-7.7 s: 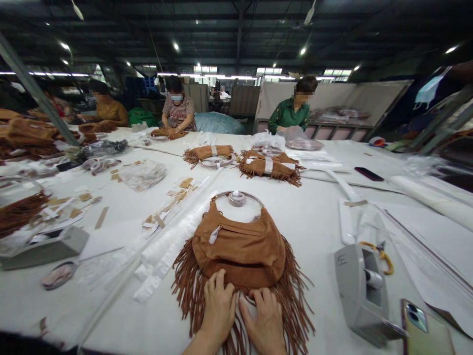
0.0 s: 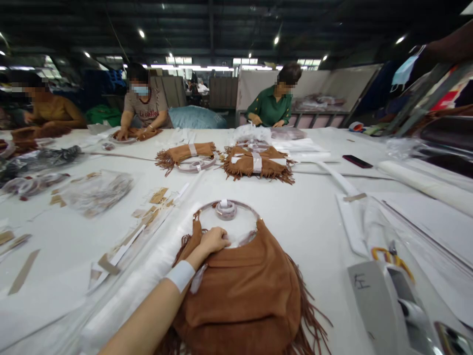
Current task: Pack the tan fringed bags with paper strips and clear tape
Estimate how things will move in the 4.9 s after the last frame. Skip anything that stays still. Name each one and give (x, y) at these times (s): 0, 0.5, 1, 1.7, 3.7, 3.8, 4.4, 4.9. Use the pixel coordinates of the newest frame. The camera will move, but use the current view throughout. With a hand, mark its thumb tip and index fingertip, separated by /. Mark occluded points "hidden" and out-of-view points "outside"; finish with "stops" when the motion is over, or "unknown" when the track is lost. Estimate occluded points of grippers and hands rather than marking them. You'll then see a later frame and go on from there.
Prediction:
tan fringed bag: (240, 286) (238, 285) (238, 288) (233, 292) (235, 295) (235, 301) (236, 289) (237, 294)
left hand: (228, 241)/(224, 241) (230, 235)/(224, 236) (228, 229)/(226, 227) outside outside outside (235, 318)/(229, 314) (236, 300)/(216, 305)

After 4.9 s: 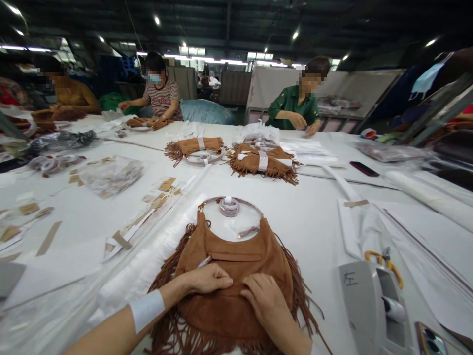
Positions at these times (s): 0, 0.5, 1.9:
tan fringed bag: (235, 278) (232, 285) (227, 303)
left hand: (235, 281)/(216, 285) (220, 349)/(226, 290) (204, 340)/(219, 311)
right hand: (244, 288)/(244, 283) (224, 339)/(233, 300) (268, 340)/(268, 323)

